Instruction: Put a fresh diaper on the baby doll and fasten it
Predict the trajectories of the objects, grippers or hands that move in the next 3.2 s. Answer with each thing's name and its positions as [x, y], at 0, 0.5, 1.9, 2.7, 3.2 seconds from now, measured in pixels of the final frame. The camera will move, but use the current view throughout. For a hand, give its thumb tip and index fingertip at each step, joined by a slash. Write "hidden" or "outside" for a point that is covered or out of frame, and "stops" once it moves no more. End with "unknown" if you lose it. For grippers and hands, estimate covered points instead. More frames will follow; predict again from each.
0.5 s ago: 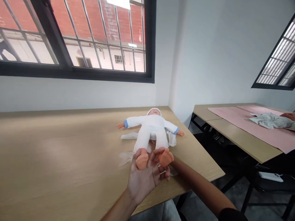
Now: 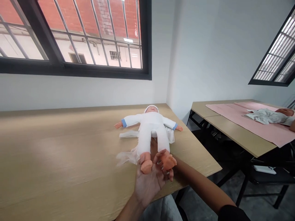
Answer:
white disposable diaper: hidden [153, 148] [153, 155] [154, 146] [157, 147]

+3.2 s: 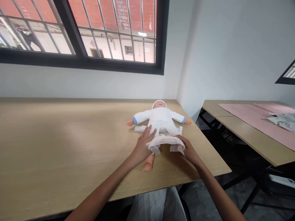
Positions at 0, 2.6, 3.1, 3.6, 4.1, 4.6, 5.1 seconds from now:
white disposable diaper: [164, 139] [159, 124] [159, 124] [161, 124] [161, 123] [162, 125] [159, 122]
left hand: [152, 142]/[155, 130] [149, 124]/[149, 124] [148, 113]/[150, 112] [164, 123]/[157, 113] [163, 123]/[158, 112] [169, 131]/[170, 123] [161, 133]/[170, 128]
right hand: [174, 144]/[171, 142] [170, 118]/[170, 120] [177, 115]/[177, 116] [169, 118]/[168, 117] [169, 119]/[167, 118] [170, 118]/[168, 118] [171, 117]/[168, 117]

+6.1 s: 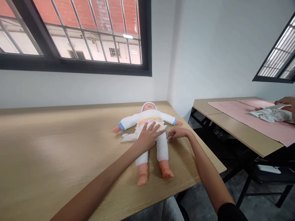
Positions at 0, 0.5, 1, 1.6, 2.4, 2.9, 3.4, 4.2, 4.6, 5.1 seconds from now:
left hand: [154, 139]/[165, 131] [154, 141]/[164, 132] [155, 139]/[165, 132] [166, 127]/[164, 126] [167, 128]/[165, 127] [168, 128]/[166, 127] [169, 129]/[168, 124] [169, 129]/[166, 124] [168, 129]/[166, 123] [169, 130]/[165, 125]
right hand: [170, 141]/[170, 140] [171, 125]/[172, 125] [169, 121]/[170, 122] [168, 125]/[170, 121] [170, 123]/[169, 122] [171, 123]/[170, 120] [169, 124]/[168, 117] [171, 119]/[172, 117] [171, 119]/[173, 117] [172, 118]/[175, 118]

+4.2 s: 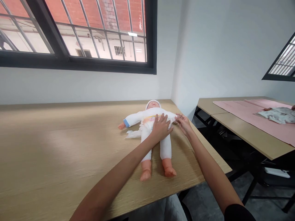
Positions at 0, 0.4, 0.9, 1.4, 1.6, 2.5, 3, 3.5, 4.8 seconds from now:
left hand: [172, 127]/[170, 122] [172, 126]/[170, 120] [173, 127]/[169, 123] [173, 128]/[170, 124] [174, 127]/[171, 124] [169, 129]/[171, 131] [172, 127]/[166, 122] [171, 127]/[165, 122] [139, 130]/[137, 130]
right hand: [175, 117]/[177, 114] [175, 117]/[177, 115] [176, 116]/[179, 116] [175, 117]/[179, 118] [175, 117]/[179, 118] [160, 118]/[159, 116] [178, 114]/[177, 117] [181, 116]/[178, 119] [175, 116]/[172, 121]

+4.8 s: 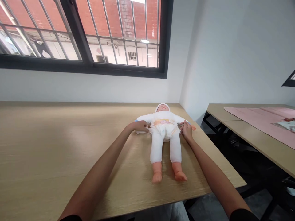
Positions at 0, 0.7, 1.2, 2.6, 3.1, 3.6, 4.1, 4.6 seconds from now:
white disposable diaper: [164, 130] [158, 127] [159, 130] [165, 131] stops
left hand: [149, 131]/[147, 131] [146, 126]/[150, 119] [147, 126]/[149, 117] [160, 126]/[160, 119] [160, 127]/[159, 122] [160, 123]/[158, 121] [160, 124]/[158, 121] [161, 126]/[160, 122]
right hand: [184, 120]/[181, 124] [151, 123]/[150, 122] [150, 129]/[154, 124] [161, 123]/[160, 117] [163, 124]/[162, 119] [162, 124]/[164, 118] [175, 119]/[174, 120] [173, 123]/[173, 123]

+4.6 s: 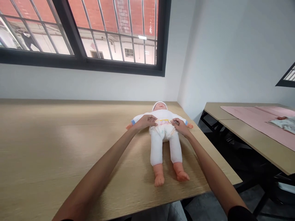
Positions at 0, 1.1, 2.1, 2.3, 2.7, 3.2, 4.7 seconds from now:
left hand: [159, 125]/[157, 121] [156, 126]/[150, 127] [159, 120]/[154, 123] [161, 122]/[154, 123] [161, 122]/[155, 122] [164, 121]/[164, 121] [166, 126]/[167, 123]

